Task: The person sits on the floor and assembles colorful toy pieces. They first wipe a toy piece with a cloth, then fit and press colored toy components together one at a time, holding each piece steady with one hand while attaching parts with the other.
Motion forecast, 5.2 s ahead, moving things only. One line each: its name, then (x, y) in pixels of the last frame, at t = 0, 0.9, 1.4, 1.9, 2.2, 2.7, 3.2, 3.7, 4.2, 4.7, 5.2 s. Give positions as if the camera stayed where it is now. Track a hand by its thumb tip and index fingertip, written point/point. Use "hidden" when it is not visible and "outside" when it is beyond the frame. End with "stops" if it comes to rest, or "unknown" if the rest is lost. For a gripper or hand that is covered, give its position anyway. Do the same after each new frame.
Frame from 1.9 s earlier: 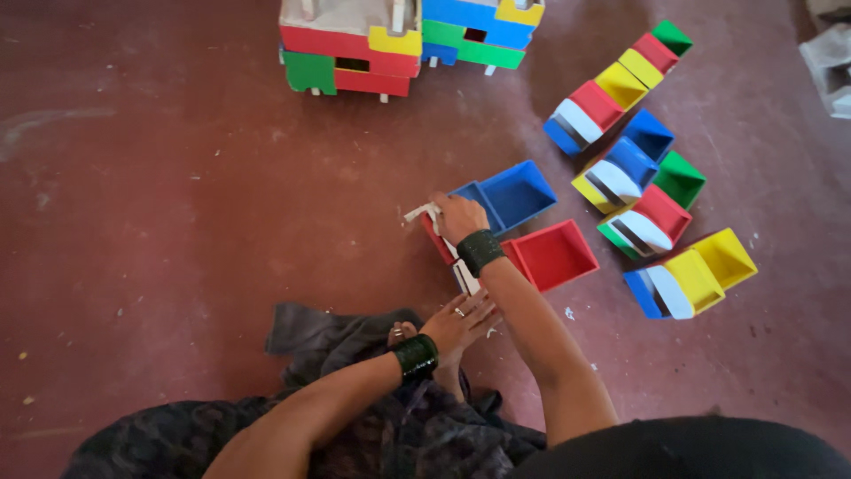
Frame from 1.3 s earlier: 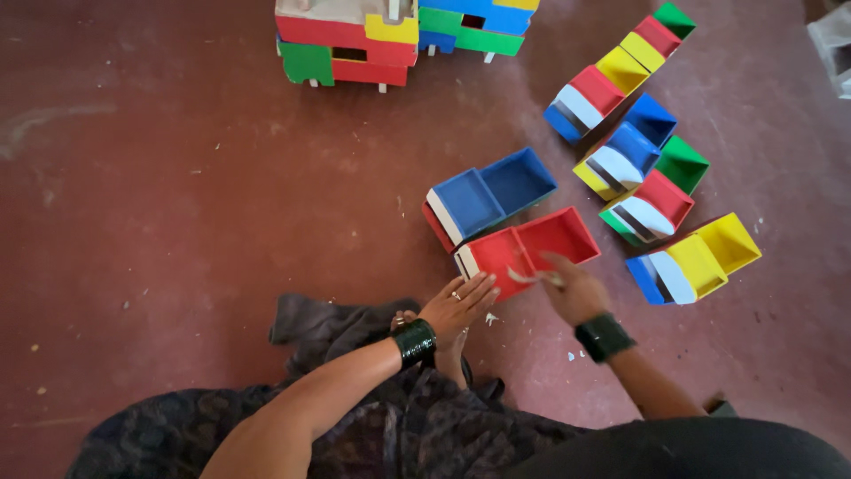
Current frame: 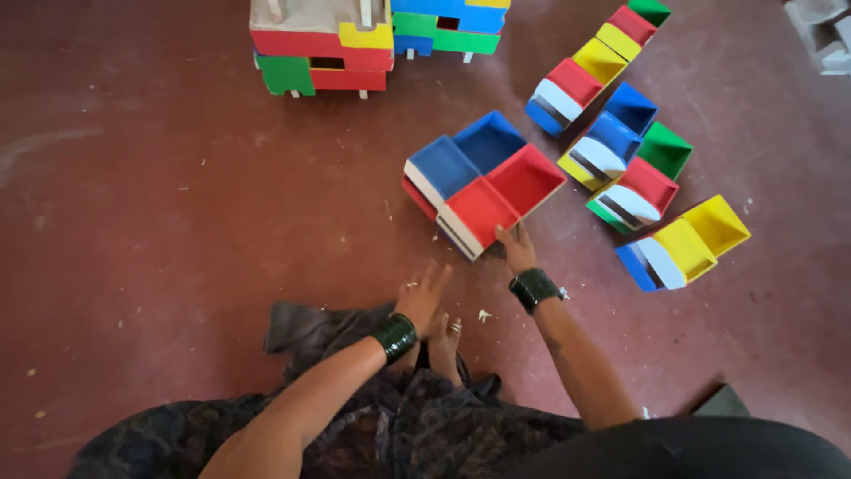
toy truck with blue roof and bed, red front: (461, 158) (460, 146) (470, 133) (478, 127) stops
toy truck with red roof and bed, blue front: (500, 200) (504, 180) (520, 165) (529, 157) stops
toy truck with yellow roof and bed, blue front: (683, 246) (683, 246) (683, 246) (683, 246) (689, 244) (687, 243) (668, 247) (543, 261) (511, 256) (485, 253) (400, 196)
small off-white wiping cloth: hidden hidden hidden hidden (658, 245) (652, 241) (634, 247) (491, 235) (620, 224) (533, 241) (440, 260)
left hand: (441, 314)/(446, 267) (436, 368)/(410, 387) (432, 373)/(403, 394) (428, 376)/(400, 396) (432, 364)/(406, 385) (434, 360)/(406, 382) (436, 360)/(409, 382) (447, 278)/(450, 284) (465, 272)/(449, 248) (443, 248)/(436, 239) (388, 162)/(374, 146)
right hand: (495, 216)/(509, 200) (437, 192)/(439, 168) (456, 185)/(450, 158) (618, 185)/(642, 167) (658, 254)/(674, 244) (662, 256)/(672, 243) (638, 255)/(649, 239) (491, 243)/(495, 219) (605, 219)/(611, 221) (545, 244)/(554, 244) (420, 254)/(422, 233)

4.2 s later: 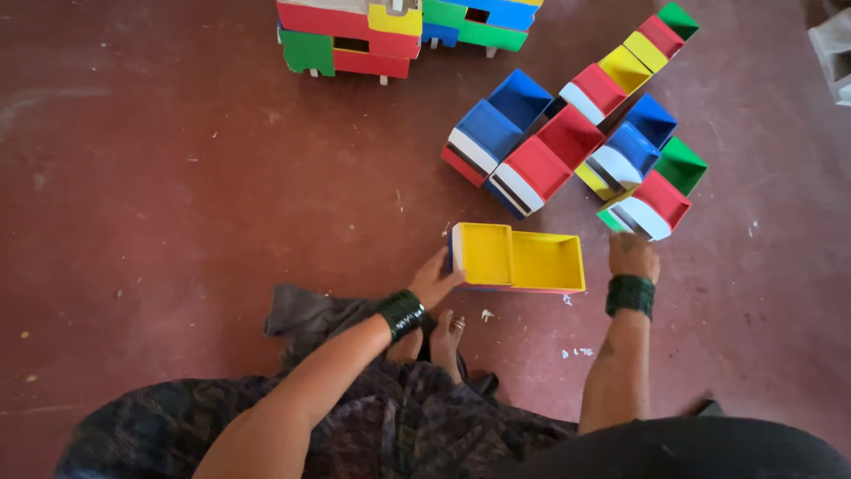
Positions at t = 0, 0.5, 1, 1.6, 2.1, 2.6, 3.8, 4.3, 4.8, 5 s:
toy truck with yellow roof and bed, blue front: (516, 258) (489, 252) (413, 188) (392, 220) (394, 220) (429, 234) (390, 222) stops
small off-white wiping cloth: (622, 234) (535, 244) (442, 255) (409, 284) (433, 273) (447, 275) (477, 228) (457, 225) (460, 216) (462, 213)
left hand: (466, 269)/(451, 243) (446, 243)/(439, 233) (401, 152)/(389, 134) (401, 166)/(373, 170) (402, 162)/(391, 143) (463, 218)/(445, 172) (400, 165)/(381, 146) (397, 168)/(375, 146) (405, 176)/(382, 149) (399, 177)/(376, 152)
right hand: (609, 228)/(614, 231) (547, 247)/(554, 248) (423, 247)/(426, 226) (394, 272)/(391, 263) (429, 268)/(428, 263) (440, 267)/(444, 260) (477, 218)/(479, 204) (457, 218)/(458, 198) (388, 231)/(393, 219) (396, 250)/(389, 237)

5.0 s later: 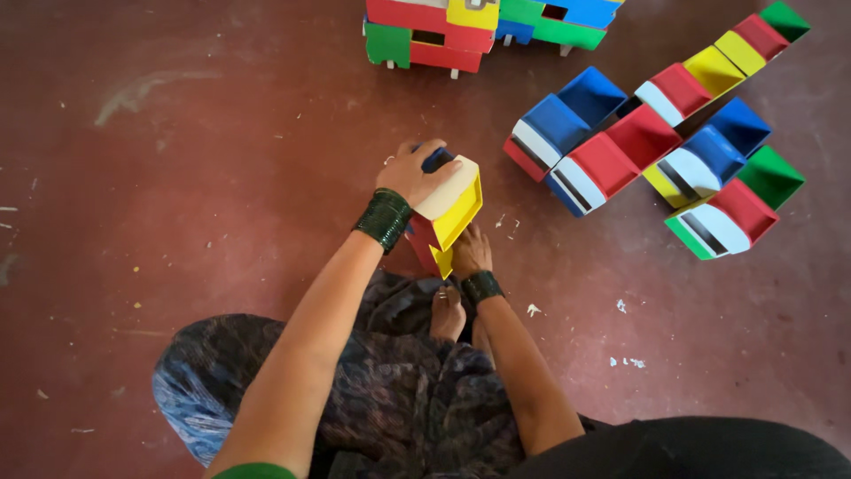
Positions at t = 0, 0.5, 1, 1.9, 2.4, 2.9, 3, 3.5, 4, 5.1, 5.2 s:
toy truck with yellow roof and bed, blue front: (443, 210) (457, 215) (486, 220) (517, 194) (519, 188) (521, 188) (520, 189) (519, 188) (520, 191) (514, 194) (512, 197)
small off-white wiping cloth: (517, 211) (522, 202) (557, 197) (566, 203) (583, 189) (501, 196) (522, 204) (494, 197) (542, 220) (502, 212) (525, 209)
left hand: (458, 169)/(439, 144) (472, 173)/(455, 151) (480, 180)/(480, 171) (502, 183)/(495, 135) (497, 172)/(492, 152) (486, 176)/(488, 161) (488, 174)/(489, 159) (484, 175)/(488, 159) (488, 173)/(492, 158) (481, 175)/(490, 161) (481, 174)/(492, 163)
right hand: (448, 242)/(442, 229) (526, 205)/(532, 196) (552, 201)/(564, 189) (563, 206)/(567, 189) (582, 194)/(594, 181) (516, 208)/(507, 185) (534, 217)/(526, 197) (510, 202)/(497, 186) (553, 219)/(541, 205) (515, 216)/(503, 201) (535, 211)/(530, 196)

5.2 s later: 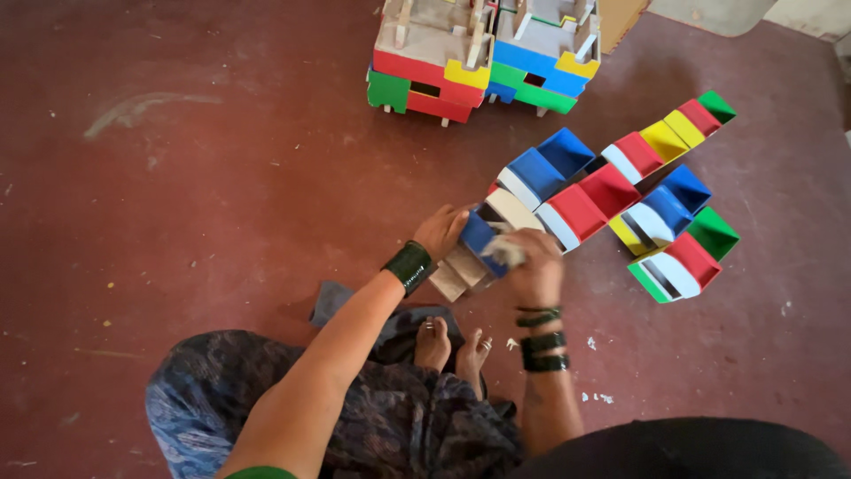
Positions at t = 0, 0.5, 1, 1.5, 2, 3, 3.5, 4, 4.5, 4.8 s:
toy truck with yellow roof and bed, blue front: (491, 237) (489, 250) (484, 258) (496, 266) (485, 265) (485, 262) (474, 262) (471, 255) (464, 250) (450, 245)
small off-white wiping cloth: (504, 249) (529, 257) (510, 244) (521, 258) (510, 240) (502, 258) (497, 243) (498, 253) (511, 268) (461, 276)
left hand: (464, 214)/(472, 204) (477, 224)/(475, 215) (482, 236)/(489, 217) (494, 242)/(504, 227) (480, 237)/(494, 222) (479, 233)/(494, 221) (471, 229)/(486, 216) (470, 221)/(480, 212) (455, 216)/(465, 204) (438, 210)/(447, 196)
right hand: (512, 251)/(508, 236) (527, 264)/(529, 246) (523, 250)/(515, 231) (520, 263)/(521, 251) (507, 247)/(516, 233) (504, 266)/(505, 250) (497, 249)/(503, 236) (501, 258)/(503, 239) (506, 264)/(513, 255) (449, 274)/(468, 262)

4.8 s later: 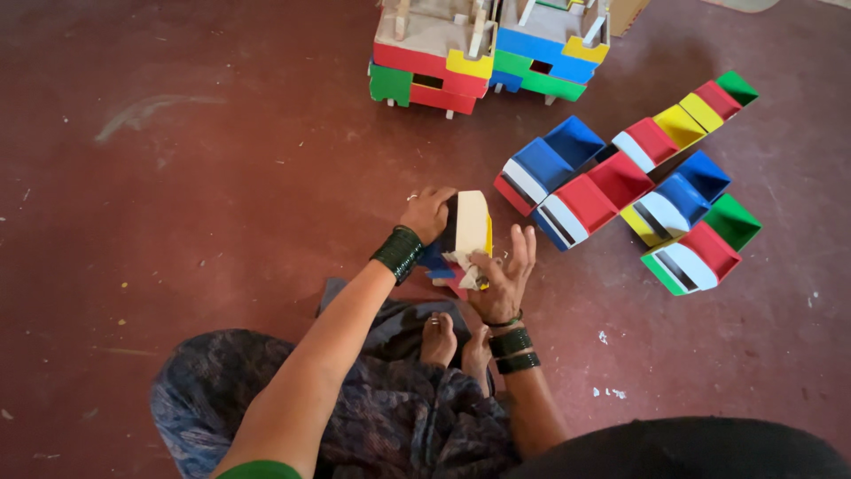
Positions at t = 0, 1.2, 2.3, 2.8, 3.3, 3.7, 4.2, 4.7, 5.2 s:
toy truck with yellow roof and bed, blue front: (459, 239) (455, 242) (451, 243) (456, 245) (456, 252) (447, 262) (448, 256) (442, 248) (430, 239)
small off-white wiping cloth: (468, 270) (517, 265) hidden (486, 248) (486, 254) (480, 261) (482, 251) (479, 245) (447, 268)
left hand: (445, 204)/(455, 189) (438, 203)/(452, 188) (475, 214)/(462, 202) (486, 218)/(470, 204) (482, 231)/(470, 212) (474, 254)/(451, 211) (470, 263)/(447, 212) (463, 258)/(445, 208) (435, 236)/(416, 198)
right hand: (456, 269)/(475, 256) (519, 269)/(524, 256) (466, 254)/(471, 232) (491, 246)/(491, 231) (491, 251)/(494, 241) (482, 257)/(485, 248) (479, 255)/(479, 237) (476, 251)/(477, 232) (454, 272)/(452, 261)

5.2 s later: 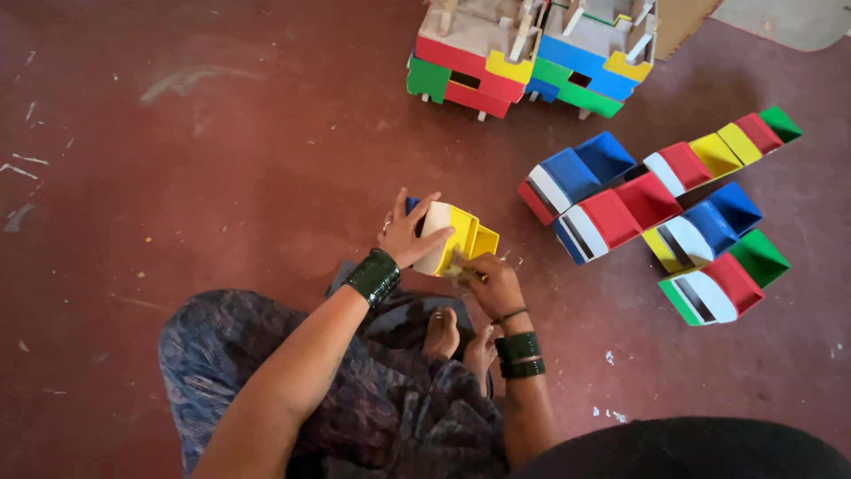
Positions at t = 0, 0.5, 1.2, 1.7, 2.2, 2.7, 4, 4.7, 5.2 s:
toy truck with yellow roof and bed, blue front: (445, 238) (453, 243) (455, 244) (461, 248) (456, 246) (455, 245) (454, 242) stops
small off-white wiping cloth: (459, 269) (491, 246) (477, 238) (479, 252) (514, 252) (478, 264) (483, 238) (447, 298) (437, 285)
left hand: (451, 235)/(437, 196) (459, 232)/(452, 200) (466, 238)/(461, 205) (470, 244)/(467, 209) (468, 237)/(463, 205) (464, 238)/(461, 204) (464, 235)/(460, 203) (452, 222)/(445, 192) (458, 229)/(452, 198)
right hand: (465, 274)/(464, 263) (501, 253)/(502, 242) (472, 257)/(478, 238) (482, 254)/(480, 242) (527, 244)/(537, 240) (491, 250)/(495, 233) (475, 262)/(483, 235) (459, 268)/(457, 267) (466, 260)/(470, 249)

